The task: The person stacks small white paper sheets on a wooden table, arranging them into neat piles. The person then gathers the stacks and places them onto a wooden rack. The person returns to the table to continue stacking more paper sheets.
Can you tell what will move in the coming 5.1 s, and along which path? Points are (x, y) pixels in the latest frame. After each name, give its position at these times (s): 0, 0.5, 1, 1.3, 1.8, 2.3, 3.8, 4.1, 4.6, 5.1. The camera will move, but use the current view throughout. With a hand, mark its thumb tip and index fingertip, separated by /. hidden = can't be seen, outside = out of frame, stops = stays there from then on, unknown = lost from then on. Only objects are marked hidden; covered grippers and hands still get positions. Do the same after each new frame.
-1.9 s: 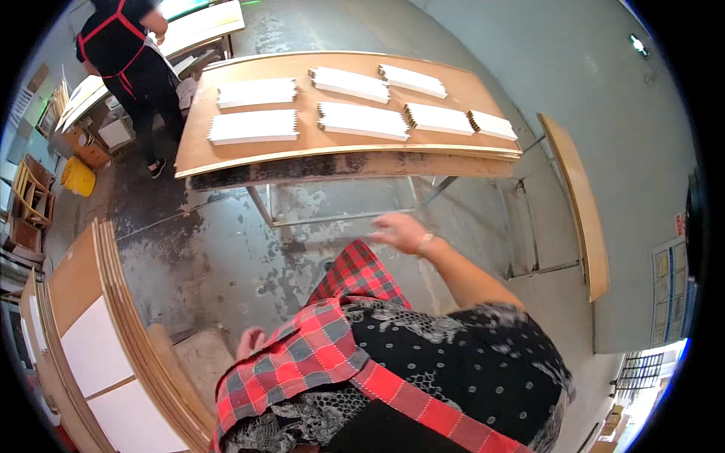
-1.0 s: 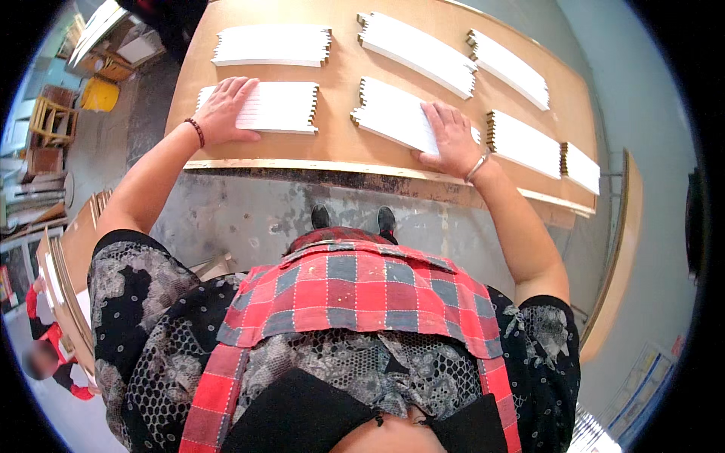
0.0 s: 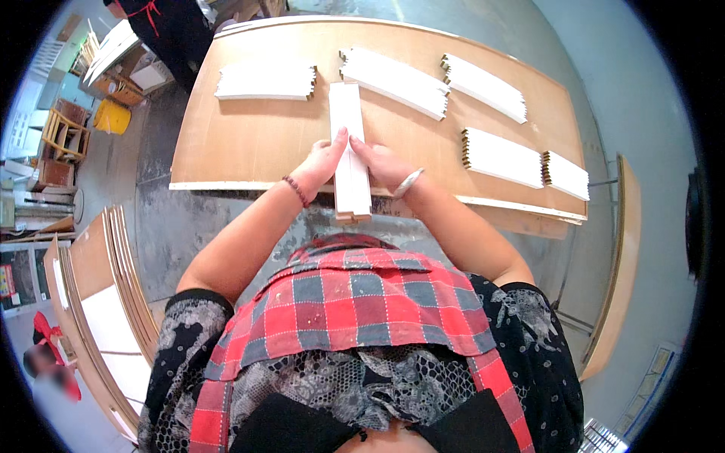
stack of white strips: (342, 151) (345, 152) (345, 152) (338, 149) (346, 153) (370, 172) (441, 141) (428, 144) (408, 144) (432, 140)
stack of white strips: (358, 151) (362, 151) (362, 151) (354, 148) (362, 155) (383, 184) (453, 143) (440, 148) (423, 147) (443, 141)
stack of white strips: (266, 82) (274, 80) (298, 150) (324, 148) (330, 152) (372, 122) (428, 139) (416, 140) (394, 141) (421, 139)
stack of white strips: (394, 83) (387, 75) (400, 140) (369, 146) (377, 153) (395, 193) (465, 145) (452, 149) (437, 149) (455, 142)
stack of white strips: (503, 157) (503, 157) (503, 157) (503, 157) (503, 157) (503, 157) (404, 133) (395, 135) (376, 136) (396, 136)
stack of white strips: (566, 176) (566, 176) (566, 176) (566, 176) (566, 176) (571, 182) (473, 145) (463, 151) (455, 154) (464, 142)
stack of white strips: (485, 87) (485, 87) (485, 87) (485, 87) (485, 87) (485, 87) (485, 87) (485, 87) (538, 107) (466, 141)
left hand: (341, 127)/(341, 143) (265, 104)/(265, 59) (307, 125)/(314, 146) (332, 130)/(331, 145) (343, 150)/(348, 139) (454, 164)/(457, 97) (426, 126)/(421, 132) (410, 126)/(418, 132) (383, 125)/(400, 127) (416, 124)/(417, 130)
right hand: (355, 132)/(349, 144) (395, 102)/(414, 67) (395, 125)/(385, 139) (356, 142)/(358, 160) (355, 142)/(351, 144) (548, 179)/(560, 142) (474, 139)/(457, 152) (478, 137)/(463, 139) (541, 130)/(550, 105) (472, 133)/(455, 150)

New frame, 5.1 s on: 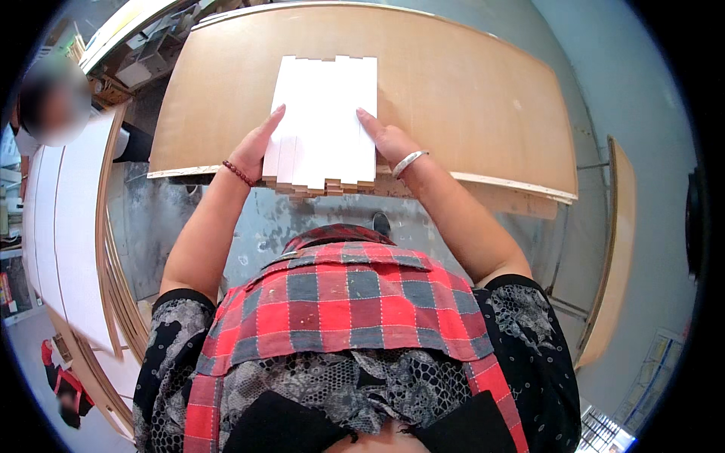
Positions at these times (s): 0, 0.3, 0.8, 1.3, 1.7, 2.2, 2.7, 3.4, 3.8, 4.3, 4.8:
stack of white strips: (309, 122) (310, 118) (327, 178) (323, 174) (320, 150) (456, 160) (499, 257) (490, 355) (452, 357) (373, 289) (374, 314)
stack of white strips: (324, 122) (326, 118) (346, 178) (341, 176) (335, 160) (447, 171) (487, 263) (477, 353) (440, 348) (367, 280) (369, 307)
stack of white strips: (294, 122) (294, 117) (308, 178) (304, 171) (307, 139) (463, 145) (510, 251) (503, 358) (464, 367) (379, 298) (378, 321)
stack of white strips: (340, 122) (342, 117) (363, 177) (361, 175) (354, 173) (443, 187) (479, 276) (464, 359) (430, 346) (362, 275) (366, 301)
stack of white strips: (280, 122) (277, 116) (291, 179) (284, 172) (289, 124) (463, 118) (516, 224) (518, 344) (475, 368) (383, 302) (382, 327)
stack of white strips: (355, 122) (357, 118) (380, 176) (380, 175) (382, 189) (442, 206) (471, 289) (451, 366) (419, 346) (358, 272) (362, 297)
stack of white strips: (369, 122) (373, 116) (399, 179) (397, 182) (374, 188) (420, 193) (452, 279) (435, 355) (403, 329) (347, 254) (356, 288)
left hand: (281, 107)/(301, 114) (266, 101)/(295, 102) (274, 174)/(303, 161) (266, 175)/(307, 169) (266, 127)/(292, 133) (410, 93)/(411, 113) (511, 192)/(493, 212) (527, 335)/(502, 337) (488, 365)/(461, 352) (386, 315)/(369, 312) (382, 332)/(375, 318)
right hand: (358, 111)/(356, 133) (388, 105)/(366, 110) (407, 182)/(392, 166) (406, 190)/(392, 159) (402, 223)/(416, 188) (464, 253)/(468, 237) (470, 315)/(467, 320) (444, 372)/(429, 384) (414, 333)/(399, 343) (348, 249)/(357, 256) (356, 290)/(357, 295)

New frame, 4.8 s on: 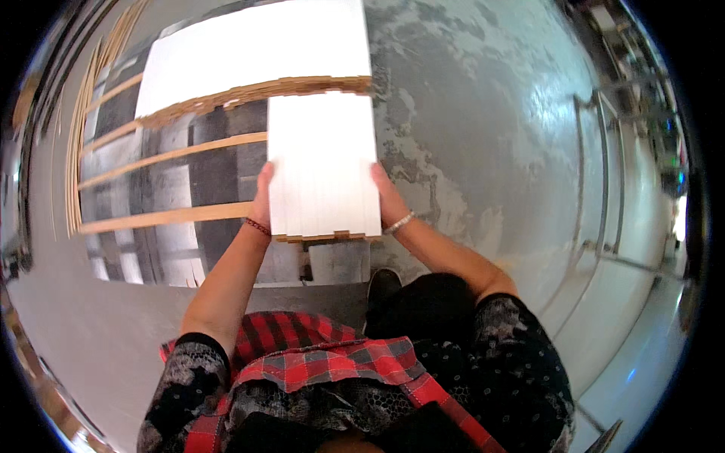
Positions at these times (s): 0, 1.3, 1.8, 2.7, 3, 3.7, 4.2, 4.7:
thin wooden slat: (210, 146) (210, 146) (210, 146) (194, 150) (198, 144) (202, 139) (216, 138) (216, 138)
left hand: (269, 162)/(299, 163) (262, 157)/(281, 161) (264, 153)/(277, 160) (249, 145)/(255, 135) (253, 144)/(255, 131) (254, 140)/(254, 127) (235, 179)/(240, 159) (247, 220)/(253, 205)
right hand: (373, 163)/(356, 157) (362, 159)/(348, 164) (361, 163)/(356, 160) (371, 136)/(368, 125) (372, 135)/(369, 121) (371, 129)/(368, 118) (391, 170)/(391, 146) (383, 216)/(375, 197)

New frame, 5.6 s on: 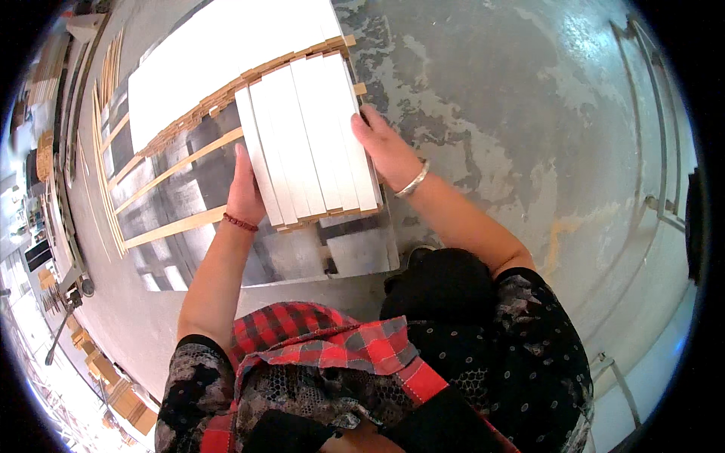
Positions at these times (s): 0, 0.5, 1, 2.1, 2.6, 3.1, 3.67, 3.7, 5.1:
stack of white strips: (352, 131) (347, 132) (351, 129) (358, 127) (356, 128) (349, 136) (339, 138) (342, 138) (350, 135)
left hand: (244, 151)/(274, 146) (260, 148)/(278, 145) (259, 147)/(276, 146) (324, 242)/(334, 222) (240, 214)/(253, 205) (268, 127)/(274, 130) (243, 131)/(265, 132) (243, 129)/(267, 130) (270, 139)/(272, 134)
right hand: (350, 121)/(354, 116) (336, 130)/(341, 103) (362, 114)/(353, 105) (366, 233)/(346, 223) (416, 159)/(402, 154) (339, 117)/(343, 99) (353, 67)/(350, 73) (355, 57)/(353, 62) (318, 1)/(317, 16)

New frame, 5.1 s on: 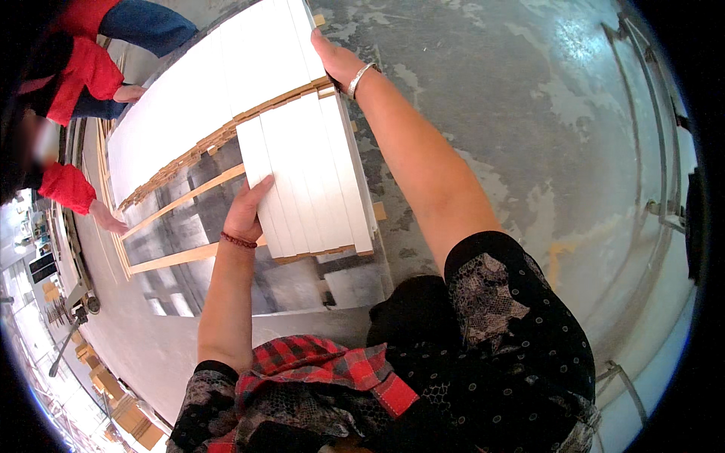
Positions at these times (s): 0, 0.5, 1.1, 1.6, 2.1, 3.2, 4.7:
stack of white strips: (275, 186) (274, 188) (276, 186) (272, 190) (275, 187) (278, 205) (255, 196)
stack of white strips: (318, 174) (317, 177) (319, 176) (314, 178) (317, 174) (321, 184) (304, 183)
stack of white strips: (261, 189) (259, 192) (261, 188) (258, 194) (260, 191) (265, 210) (242, 201)
stack of white strips: (333, 171) (332, 174) (332, 173) (328, 175) (331, 171) (334, 181) (319, 188)
stack of white strips: (348, 171) (346, 174) (347, 173) (343, 173) (346, 171) (343, 184) (329, 201)
left hand: (270, 177)/(272, 169) (267, 174)/(272, 171) (273, 189)/(278, 182) (273, 190)/(278, 185) (251, 193)/(272, 183) (319, 266)/(330, 253) (262, 250)/(264, 240)
right hand: (313, 34)/(314, 47) (314, 34)/(312, 49) (345, 152)/(357, 137) (336, 153)/(347, 134) (372, 153)/(353, 153) (357, 267)/(342, 257) (409, 224)/(395, 232)

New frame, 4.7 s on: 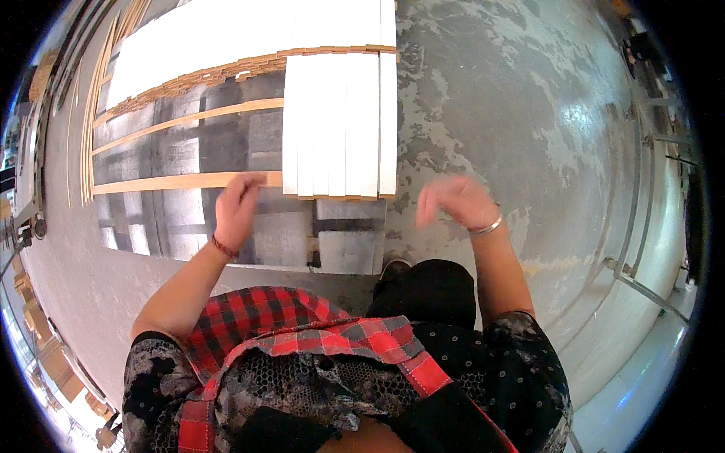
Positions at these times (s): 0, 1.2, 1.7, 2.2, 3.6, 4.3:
left hand: (260, 190)/(265, 181) (235, 192)/(251, 203) (212, 401)/(208, 379) (497, 368)/(449, 335) unknown
right hand: (430, 195)/(409, 201) (451, 246)/(436, 239) outside (565, 447)/(555, 440) unknown

